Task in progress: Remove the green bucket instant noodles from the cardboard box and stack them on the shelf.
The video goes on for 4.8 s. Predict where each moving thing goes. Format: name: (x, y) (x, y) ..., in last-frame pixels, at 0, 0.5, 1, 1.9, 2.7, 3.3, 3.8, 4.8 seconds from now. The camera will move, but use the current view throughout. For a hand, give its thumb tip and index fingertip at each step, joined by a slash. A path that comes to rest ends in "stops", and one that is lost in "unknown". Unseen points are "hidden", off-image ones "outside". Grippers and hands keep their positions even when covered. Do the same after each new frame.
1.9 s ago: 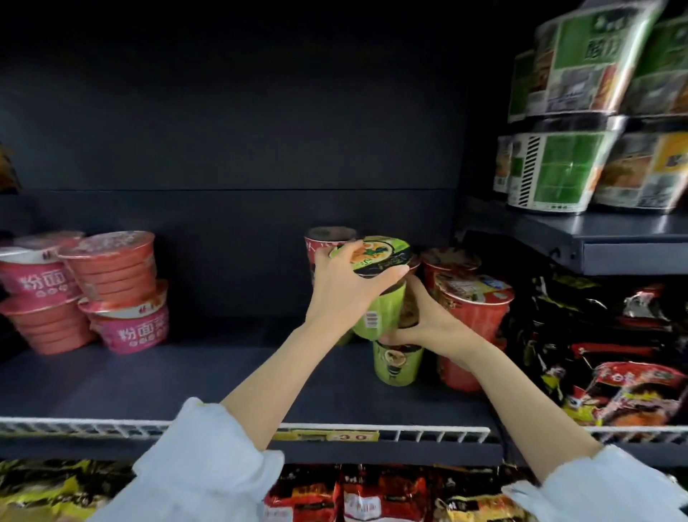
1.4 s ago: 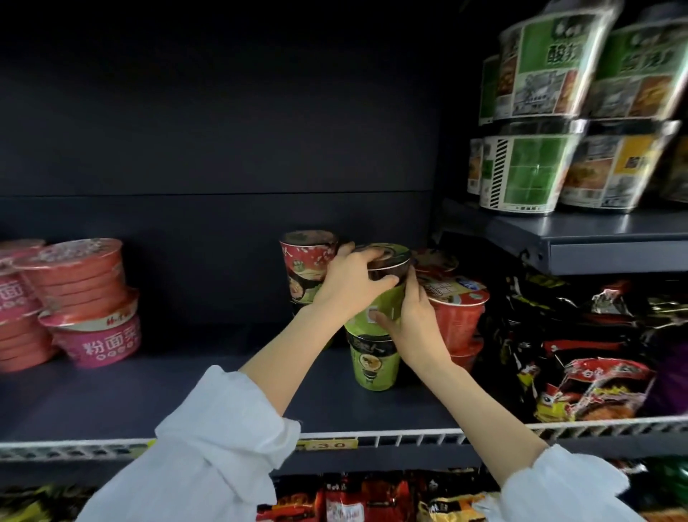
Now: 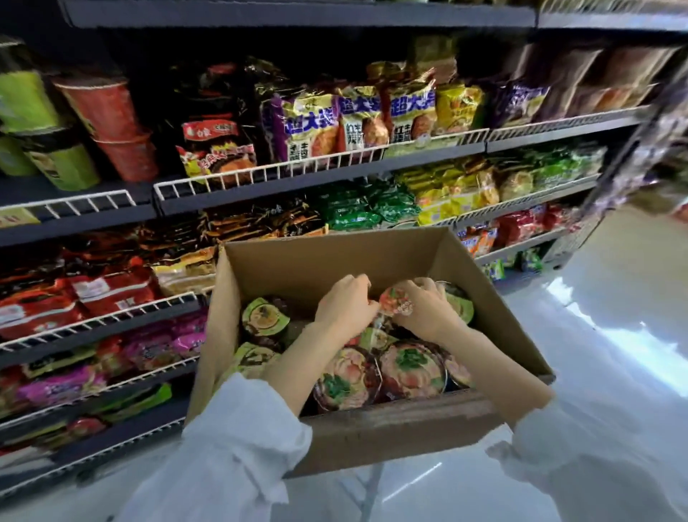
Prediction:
green noodle cup with black rim: (373, 336) (394, 324) (311, 248) outside outside outside outside outside
green noodle cup with black rim: (456, 305) (434, 299) (368, 256) outside outside stops
green noodle cup with black rim: (249, 366) (249, 366) (249, 366) hidden hidden hidden hidden (267, 370)
left hand: (376, 296)/(368, 283) (410, 338)/(372, 298) (337, 265)/(290, 227) outside outside outside outside (284, 400)/(259, 349)
right hand: (393, 313)/(400, 282) (423, 322)/(417, 278) (354, 274)/(355, 221) outside outside outside outside (327, 407)/(315, 345)

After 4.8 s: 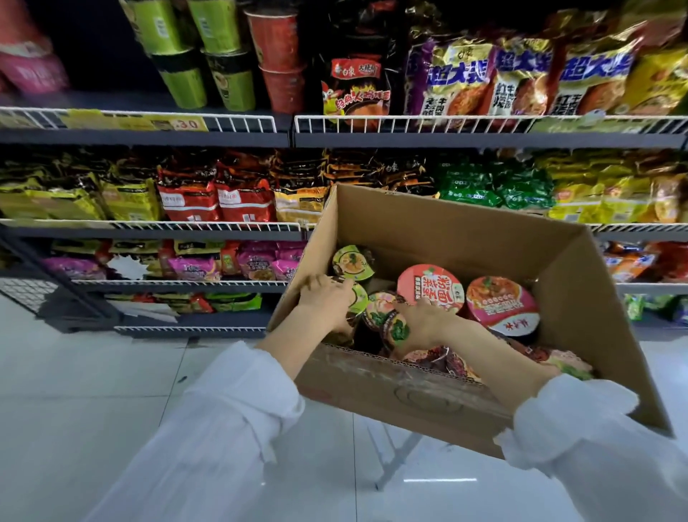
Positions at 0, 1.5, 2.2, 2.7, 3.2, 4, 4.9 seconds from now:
green noodle cup with black rim: (346, 305) outside (65, 2) outside stops
pink and green noodle cup: (409, 335) (57, 36) (148, 47) (149, 60) stops
left hand: (353, 336)/(344, 285) (8, 17)/outside outside outside outside (188, 154)/(196, 153) (355, 310)/(337, 279)
right hand: (390, 358)/(394, 301) (33, 36)/outside (137, 63)/(146, 40) outside (114, 22)/(139, 10) (220, 156)/(226, 152) (373, 323)/(385, 284)

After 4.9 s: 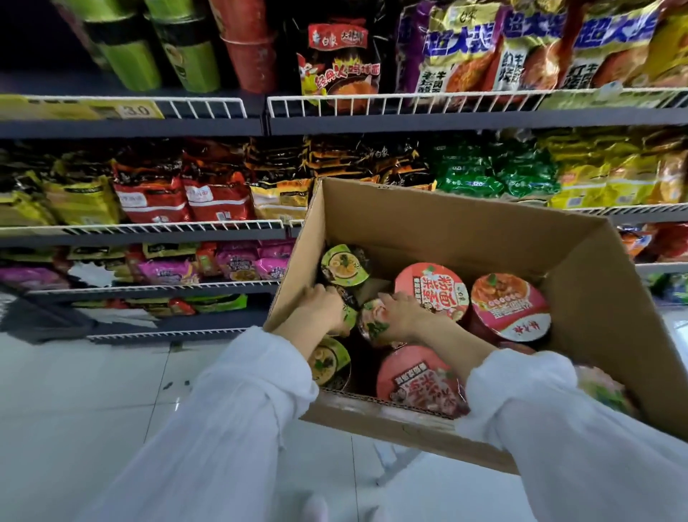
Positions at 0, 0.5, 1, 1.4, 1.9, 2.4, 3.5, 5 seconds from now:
green noodle cup with black rim: (340, 317) (346, 307) (324, 198) (71, 92) outside outside outside outside
pink and green noodle cup: (377, 321) (380, 315) (388, 202) (175, 88) outside (59, 51) stops
left hand: (350, 326)/(328, 288) (359, 327)/(330, 270) (355, 186)/(303, 123) (69, 71)/(24, 0) outside outside outside (358, 235)/(355, 229)
right hand: (371, 340)/(382, 292) (376, 344)/(390, 281) (371, 206)/(410, 139) (103, 56)/outside outside (24, 15)/(34, 0) outside (362, 257)/(371, 246)

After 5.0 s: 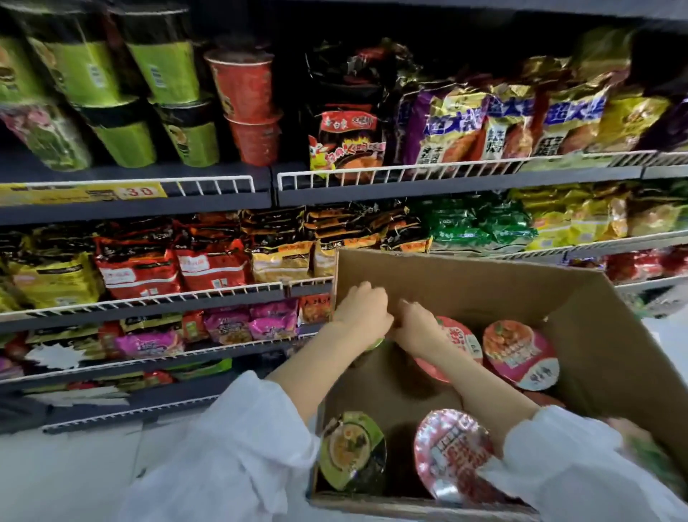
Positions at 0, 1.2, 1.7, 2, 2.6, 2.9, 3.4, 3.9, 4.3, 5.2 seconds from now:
green noodle cup with black rim: (351, 452) (368, 451) (380, 356) (391, 275) (110, 129) outside outside outside outside outside
green noodle cup with black rim: (375, 341) (389, 377) (399, 323) (424, 291) (240, 199) outside outside outside (5, 113) (5, 113)
left hand: (386, 308)/(378, 299) (386, 467)/(345, 402) (405, 384)/(371, 319) (427, 284)/(389, 227) (167, 128)/(103, 50) outside outside outside outside outside
right hand: (387, 327)/(392, 313) (396, 411)/(402, 348) (396, 350)/(422, 301) (420, 299)/(442, 249) (202, 212)/(261, 126) outside outside outside outside outside

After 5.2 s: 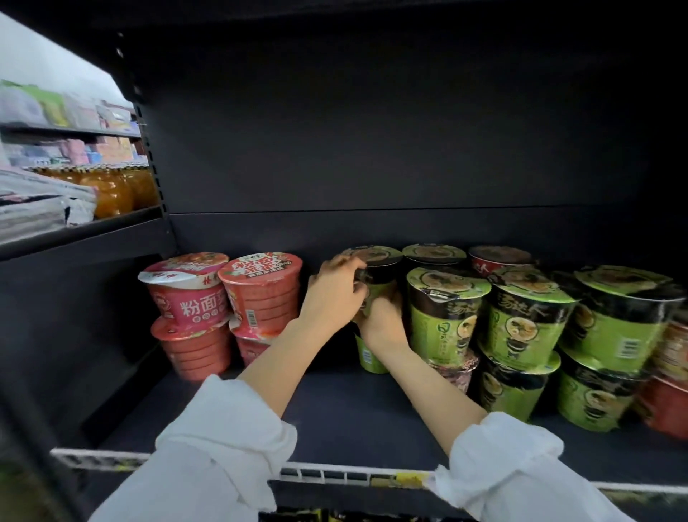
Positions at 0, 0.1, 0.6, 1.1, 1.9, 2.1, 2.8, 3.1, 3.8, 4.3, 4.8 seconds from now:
pink and green noodle cup: hidden hidden hidden hidden hidden hidden hidden hidden (325, 385) (326, 323) (374, 319)
left hand: (360, 283)/(363, 263) (355, 294)/(358, 275) outside unknown
right hand: (357, 305)/(370, 294) (361, 316)/(366, 299) outside unknown

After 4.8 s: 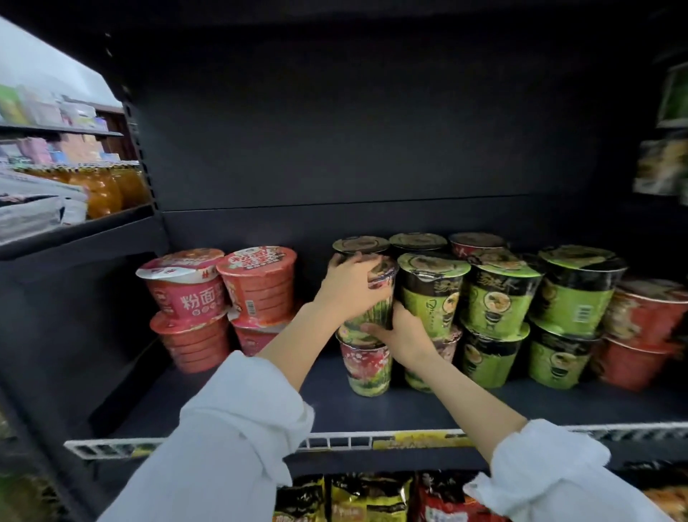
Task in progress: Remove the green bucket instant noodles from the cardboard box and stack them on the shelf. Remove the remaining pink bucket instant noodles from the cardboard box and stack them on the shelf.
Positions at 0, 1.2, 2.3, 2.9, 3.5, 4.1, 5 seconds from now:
left hand: (389, 284)/(377, 253) outside outside outside outside outside unknown
right hand: (361, 324)/(382, 307) outside outside outside outside outside unknown

